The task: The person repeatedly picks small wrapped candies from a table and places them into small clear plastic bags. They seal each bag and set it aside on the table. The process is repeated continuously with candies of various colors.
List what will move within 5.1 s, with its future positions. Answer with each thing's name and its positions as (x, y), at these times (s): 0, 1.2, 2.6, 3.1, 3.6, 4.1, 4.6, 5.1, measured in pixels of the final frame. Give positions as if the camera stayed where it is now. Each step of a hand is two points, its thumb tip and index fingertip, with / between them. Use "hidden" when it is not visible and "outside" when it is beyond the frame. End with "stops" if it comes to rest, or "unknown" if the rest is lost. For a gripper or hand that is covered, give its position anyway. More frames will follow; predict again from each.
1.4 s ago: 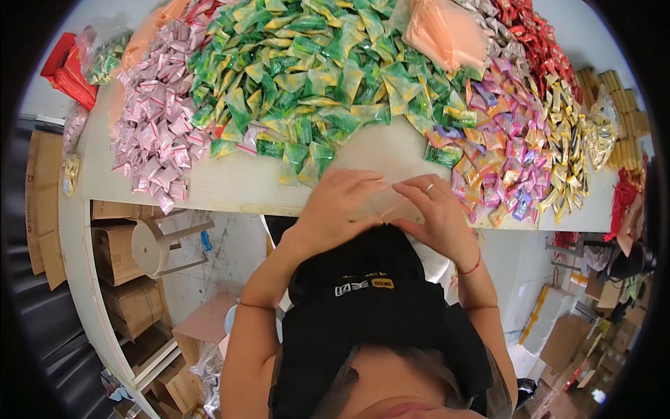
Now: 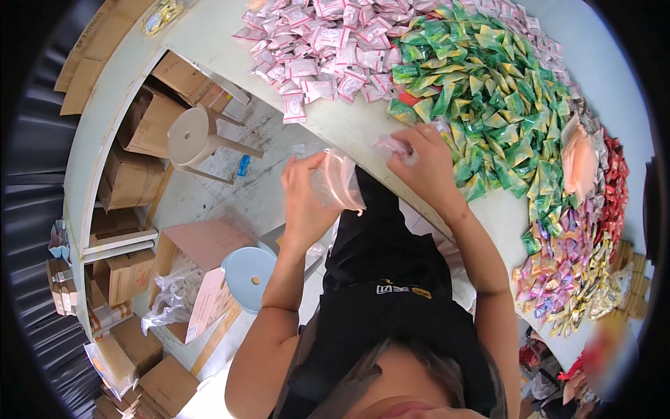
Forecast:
sheer drawstring bag: (337, 182) (413, 177) (408, 125) (412, 139) (416, 132) (330, 122) (519, 160) (532, 244)
pale pink wrapped candy: (396, 148) (433, 178) (419, 143) (415, 158) (415, 162) (331, 157) hidden hidden
handful of pink, red and green candies: hidden hidden hidden outside (544, 17) (571, 64) (601, 182) (516, 271)
left hand: (351, 194)/(325, 157) (416, 172)/(417, 171) (410, 162)/(421, 159) (413, 173)/(414, 165) (399, 157)/(409, 143) (299, 163)/(301, 142) (500, 174)/(525, 152) (516, 251)/(545, 242)
right hand: (406, 150)/(403, 135) (443, 196)/(445, 180) outside outside (541, 16)/(538, 16) (519, 25)/(518, 23) (598, 177)/(601, 172) (518, 278)/(532, 282)

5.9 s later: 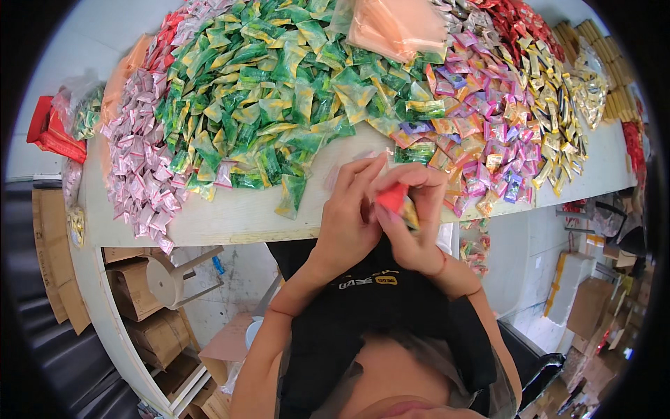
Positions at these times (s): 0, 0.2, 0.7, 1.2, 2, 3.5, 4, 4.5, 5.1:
sheer drawstring bag: (356, 173) (357, 167) (354, 169) (378, 173) (380, 175) (370, 177) (351, 186) (347, 179) (344, 181)
handful of pink, red and green candies: (396, 202) (378, 196) (388, 202) (383, 186) (386, 181) (377, 177) (353, 185) (350, 182) (346, 187)
handful of white, yellow, red and orange candies: hidden hidden hidden hidden hidden (452, 117) (479, 39) outside (569, 56)
left hand: (373, 203)/(382, 152) (363, 203)/(368, 153) (372, 210)/(393, 167) (367, 200)/(376, 157) (405, 194)/(379, 180) (347, 170)/(348, 167) (325, 172)/(330, 161) (326, 163)/(327, 153) (322, 174)/(336, 162)
right hand: (381, 214)/(402, 176) (373, 199)/(375, 182) (384, 184)/(373, 179) (404, 203)/(399, 171) (438, 183)/(456, 163) (450, 128)/(452, 118) outside/(417, 2) outside (557, 43)/(556, 45)

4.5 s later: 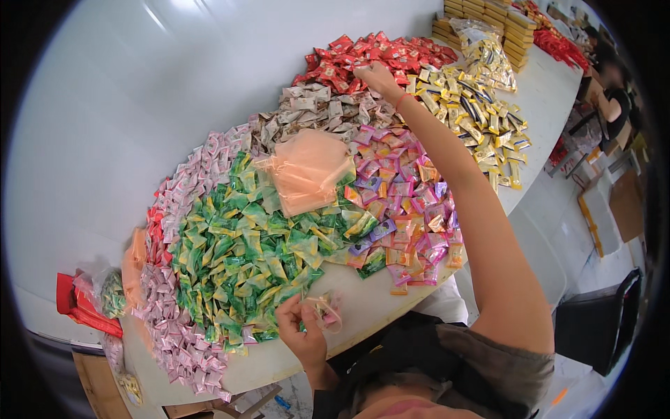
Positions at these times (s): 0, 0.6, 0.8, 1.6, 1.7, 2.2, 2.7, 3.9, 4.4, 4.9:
sheer drawstring bag: (326, 311) (325, 313) (328, 313) (356, 273) (351, 276) (353, 286) (339, 293) (356, 290) (359, 288) (365, 282)
handful of white, yellow, red and orange candies: (362, 70) (444, 65) (433, 99) (371, 294) (372, 289) (387, 271) (378, 292) (377, 301) (373, 293) (354, 310)
left hand: (306, 307)/(303, 300) (308, 315)/(313, 304) (313, 317)/(314, 304) (368, 290)/(363, 264) (365, 292)/(357, 267) (378, 306)/(378, 282) (364, 309)/(365, 288) (370, 316)/(366, 307) (351, 308)/(345, 310) (344, 300)/(343, 295)
right hand: (358, 76)/(363, 75) (428, 66)/(430, 66) (432, 104)/(444, 107) (378, 293)/(375, 279) (373, 296)/(368, 278) (373, 273)/(374, 256) (367, 298)/(358, 275) (367, 308)/(369, 291) (364, 305)/(366, 283) (373, 316)/(360, 294)

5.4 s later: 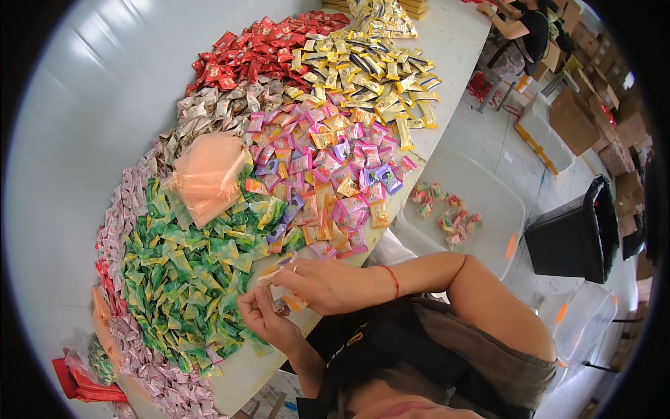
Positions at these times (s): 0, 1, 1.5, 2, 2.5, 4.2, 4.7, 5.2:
sheer drawstring bag: (278, 283) (273, 282) (282, 267) (290, 283) (270, 288) hidden hidden hidden
sheer drawstring bag: hidden hidden hidden hidden hidden (255, 269) outside outside
handful of white, yellow, red and orange candies: (287, 300) (279, 290) (284, 268) (287, 279) (271, 288) hidden hidden hidden
left hand: (254, 290)/(261, 296) (267, 292)/(271, 295) (289, 294)/(287, 288) (290, 305)/(283, 298) (282, 306)/(280, 304) (250, 301)/(245, 302) outside outside
right hand: (303, 299)/(274, 288) (290, 291)/(274, 282) (292, 267)/(288, 250) (289, 283)/(314, 267) (282, 279)/(297, 286) (317, 276)/(313, 249) (232, 408)/(218, 408) (235, 413)/(229, 418)

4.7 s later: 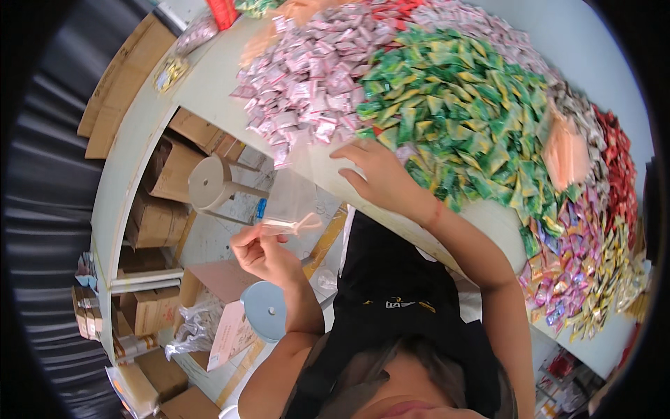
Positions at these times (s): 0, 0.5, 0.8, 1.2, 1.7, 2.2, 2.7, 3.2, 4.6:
sheer drawstring bag: (291, 199) (260, 166) (282, 126) (278, 126) (280, 128) (280, 126) (387, 118) (480, 181) (509, 238)
handful of pink, red and green candies: hidden hidden (418, 13) (422, 16) (452, 16) (498, 20) (522, 96) (488, 258) (509, 238)
left hand: (266, 225)/(261, 229) (246, 196)/(243, 196) (284, 144)/(281, 145) (290, 141)/(285, 142) (288, 145)/(285, 147) (277, 145)/(277, 147) (373, 143)/(368, 141) (484, 221)/(491, 218) (504, 266)/(505, 264)
right hand: (344, 185)/(337, 163) (302, 174)/(289, 165) (420, 20)/(417, 13) (427, 15)/(427, 12) (409, 12)/(415, 6) (492, 3)/(488, 7) (511, 96)/(519, 94) (497, 233)/(483, 218) (509, 250)/(519, 234)

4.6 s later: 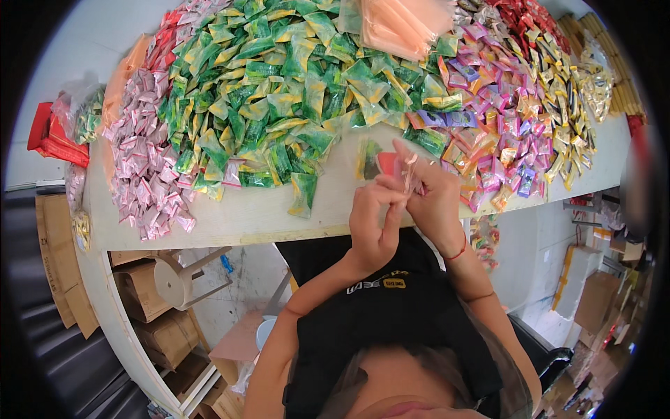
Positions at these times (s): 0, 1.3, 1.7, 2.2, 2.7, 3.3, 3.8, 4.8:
sheer drawstring bag: (383, 166) (401, 169) (390, 182) (401, 187) (350, 184) (354, 184) (349, 183) (364, 187)
handful of pink, red and green candies: (383, 166) (393, 164) (384, 179) (398, 182) (358, 184) (362, 185) (358, 183) (367, 186)
handful of red and yellow candies: hidden hidden hidden hidden hidden hidden (549, 41) (534, 18)
left hand: (400, 200)/(399, 197) (405, 196)/(405, 194) (416, 212)/(417, 209) (389, 205)/(391, 205) (321, 183)/(321, 178) (325, 185)/(326, 181) (326, 183)/(322, 178) (341, 170)/(343, 171)
right hand: (396, 177)/(394, 151) (410, 176)/(414, 146) (410, 201)/(412, 175) (406, 180)/(417, 173) outside (505, 79)/(504, 67) (544, 46)/(550, 44) (526, 21)/(533, 27)

